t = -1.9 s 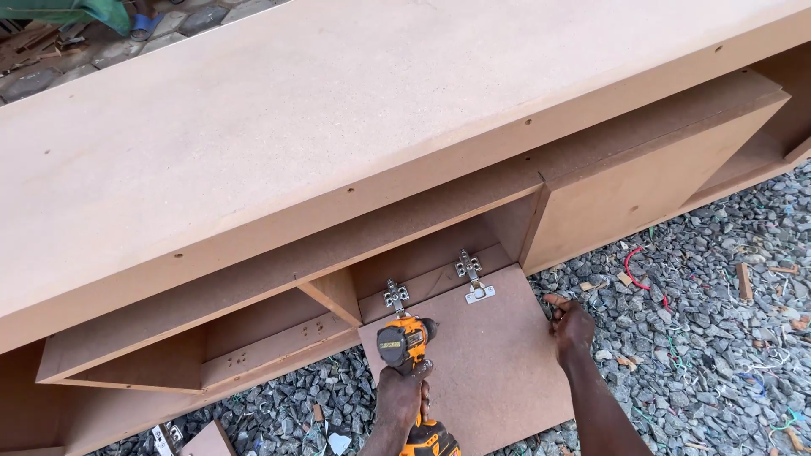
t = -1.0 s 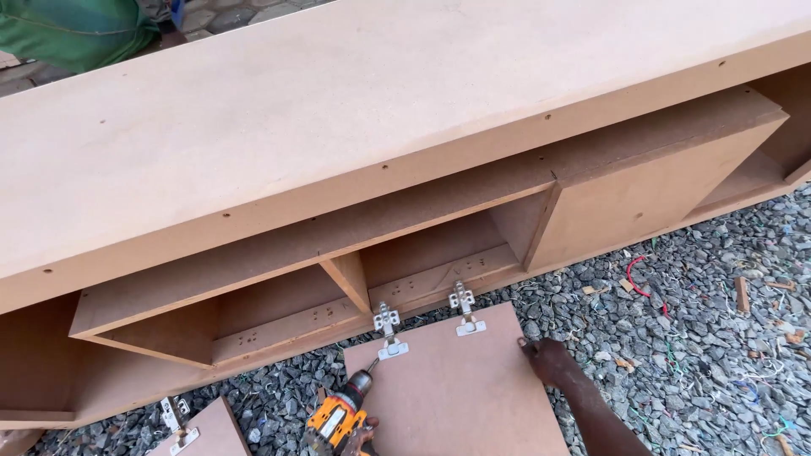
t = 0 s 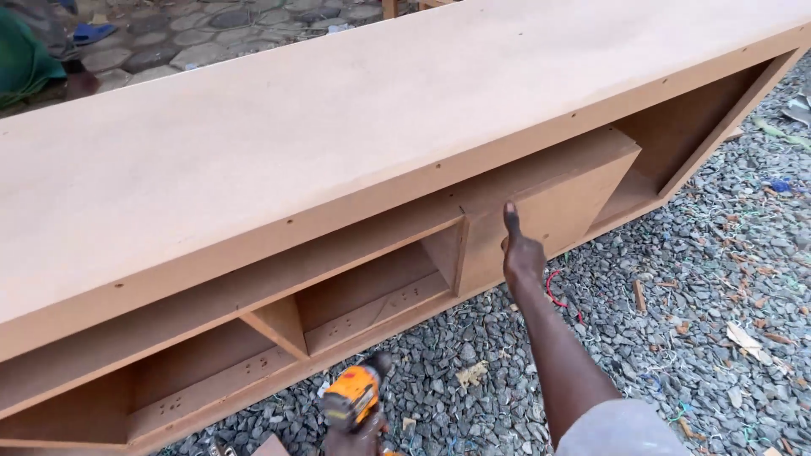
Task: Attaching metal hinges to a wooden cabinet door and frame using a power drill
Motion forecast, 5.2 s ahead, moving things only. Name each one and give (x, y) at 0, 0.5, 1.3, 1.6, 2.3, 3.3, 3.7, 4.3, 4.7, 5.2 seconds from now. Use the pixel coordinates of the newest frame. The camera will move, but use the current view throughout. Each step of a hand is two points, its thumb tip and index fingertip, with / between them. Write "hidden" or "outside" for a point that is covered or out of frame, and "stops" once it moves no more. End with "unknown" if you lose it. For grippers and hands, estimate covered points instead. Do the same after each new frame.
orange and black cordless drill: (388, 382) (442, 328) (487, 266) (489, 267) (489, 270) (496, 271) (491, 274) stops
wooden cabinet door with hinges: (551, 222) (588, 277) (577, 306) stops
right hand: (504, 207)/(498, 256) (573, 311)/(564, 334) (533, 296)/(491, 320) (512, 300)/(498, 326) (516, 305)/(498, 313) (524, 301)/(502, 324) (518, 303)/(495, 330) (516, 304)/(498, 334) (508, 306)/(492, 320) (508, 284)/(501, 299)

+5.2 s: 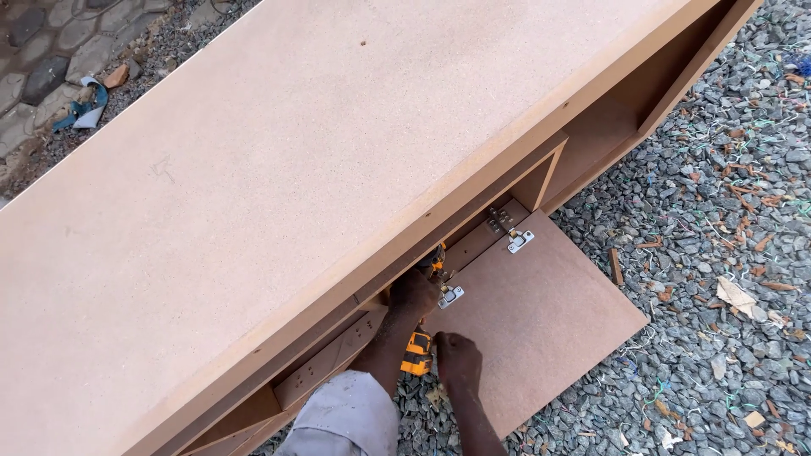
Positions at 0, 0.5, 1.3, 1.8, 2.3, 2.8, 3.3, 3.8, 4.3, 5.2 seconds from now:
orange and black cordless drill: (422, 317) (418, 306) (418, 316) (414, 324) (416, 319) (415, 319) (418, 320) (409, 332) (411, 334) (410, 327)
left hand: (439, 276)/(423, 289) (434, 277)/(429, 277) (433, 289)/(428, 303) (430, 289)/(423, 301) (437, 285)/(417, 294) (436, 286)/(424, 312) (421, 279)/(424, 297) (417, 294)/(412, 310) (422, 299)/(419, 315) (421, 293)/(407, 299)
right hand: (441, 335)/(434, 356) (438, 268)/(433, 267) (463, 325)/(453, 331) (426, 349)/(408, 352) (425, 338)/(416, 341) (440, 277)/(433, 271) (446, 270)/(438, 265) (440, 347)/(433, 346) (439, 347)/(432, 362) (430, 354)/(415, 360)

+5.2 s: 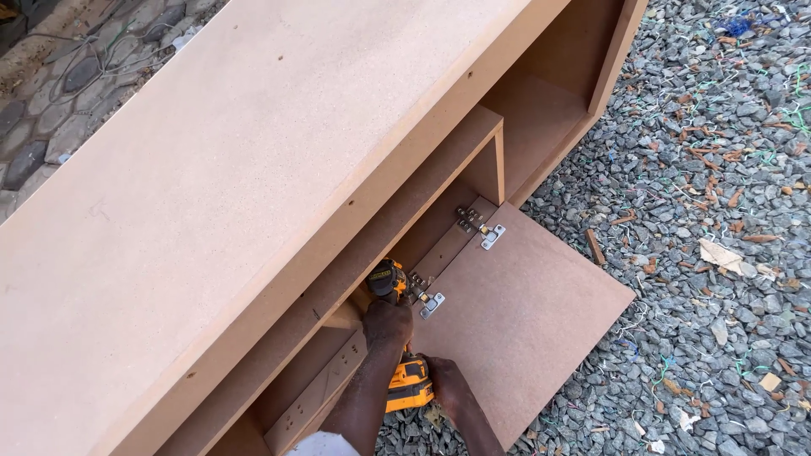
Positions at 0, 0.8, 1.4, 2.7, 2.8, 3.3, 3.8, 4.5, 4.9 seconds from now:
orange and black cordless drill: (400, 339) (399, 336) (399, 348) (397, 345) (400, 348) (401, 344) (396, 349) (445, 268) (448, 266)
left hand: (406, 302)/(393, 312) (401, 295)/(397, 311) (396, 295)/(392, 312) (405, 306)/(397, 322) (407, 307)/(392, 316) (419, 305)/(408, 328) (408, 305)/(396, 319) (455, 242)/(453, 260) (462, 237)/(460, 255)
right hand: (421, 363)/(407, 371) (410, 291)/(402, 285) (408, 292)/(405, 284) (421, 364)/(404, 373) (419, 364)/(405, 375) (419, 307)/(415, 295) (411, 296)/(407, 292) (472, 342)/(459, 346) (480, 309)/(475, 331)

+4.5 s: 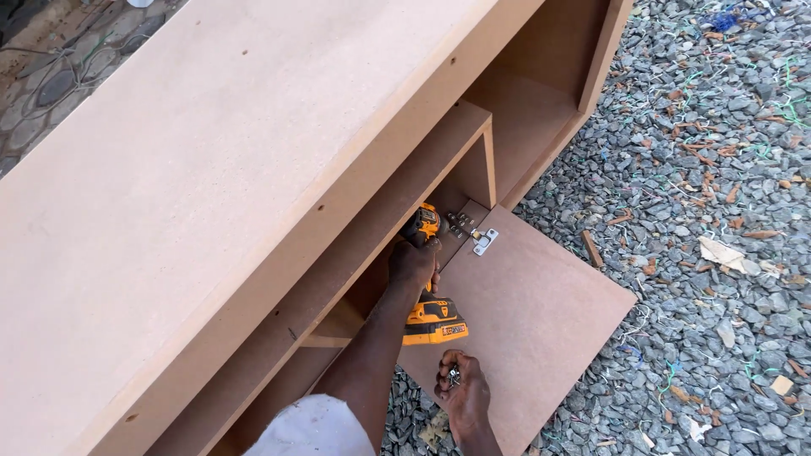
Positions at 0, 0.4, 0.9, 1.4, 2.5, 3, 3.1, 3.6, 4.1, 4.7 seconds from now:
orange and black cordless drill: (428, 276) (432, 275) (429, 275) (431, 270) (428, 261) (423, 276) (416, 269) (416, 283) (423, 271) (435, 258)
left hand: (438, 249)/(437, 268) (446, 243)/(444, 262) (441, 244)/(437, 264) (450, 237)/(435, 250) (461, 247)/(444, 246) (436, 236)/(427, 266) (433, 237)/(426, 268) (436, 240)/(428, 267) (446, 239)/(435, 260) (458, 235)/(439, 227)
right hand: (461, 354)/(447, 359) (468, 319)/(463, 342) (459, 318)/(455, 344) (452, 318)/(448, 345) (456, 231)/(451, 225) (457, 231)/(454, 226) (455, 231)/(453, 225) (462, 241)/(456, 227) (467, 238)/(462, 222) (456, 239)/(466, 225)

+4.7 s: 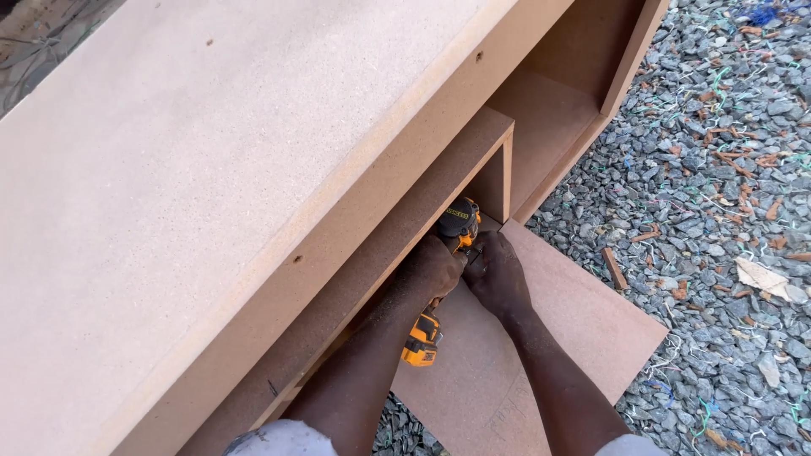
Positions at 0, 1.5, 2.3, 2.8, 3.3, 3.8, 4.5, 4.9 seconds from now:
orange and black cordless drill: (438, 285) (416, 284) (431, 273) (447, 267) (448, 271) (445, 272) stops
left hand: (466, 260)/(443, 248) (435, 261)/(439, 274) (456, 241)/(447, 263) (465, 233)/(452, 255) (465, 241)/(450, 267) (473, 244)/(457, 273) (466, 247)/(455, 265) (473, 245)/(456, 263)
right hand: (463, 263)/(474, 247) (471, 259)/(482, 231) (471, 253)/(476, 230) (475, 255)/(482, 234) (472, 246)/(476, 233) (472, 245)/(475, 230) (471, 248)/(488, 228) (478, 255)/(499, 227)

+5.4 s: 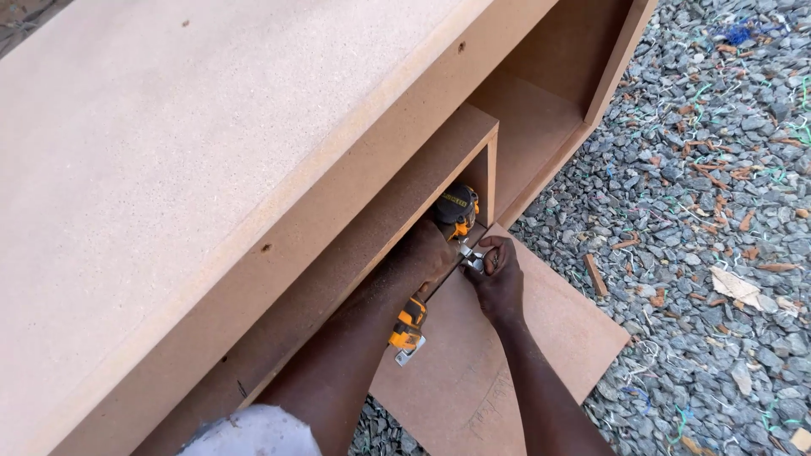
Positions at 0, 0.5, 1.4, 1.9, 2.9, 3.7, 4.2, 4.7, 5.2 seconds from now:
orange and black cordless drill: (431, 269) (433, 269) (377, 436) hidden hidden hidden hidden hidden hidden
handful of small metal screws: hidden hidden (491, 264) hidden hidden (474, 376) (503, 438) (511, 448) hidden
left hand: (471, 251)/(448, 255) (465, 254)/(442, 265) (412, 390)/(409, 393) unknown
right hand: (467, 267)/(483, 245) (451, 266)/(457, 252) (489, 248)/(478, 248) (459, 228)/(461, 218) (490, 237)/(474, 246) (516, 346)/(505, 380) (591, 450)/(594, 435) (617, 446)/(584, 429) (611, 438)/(594, 426)

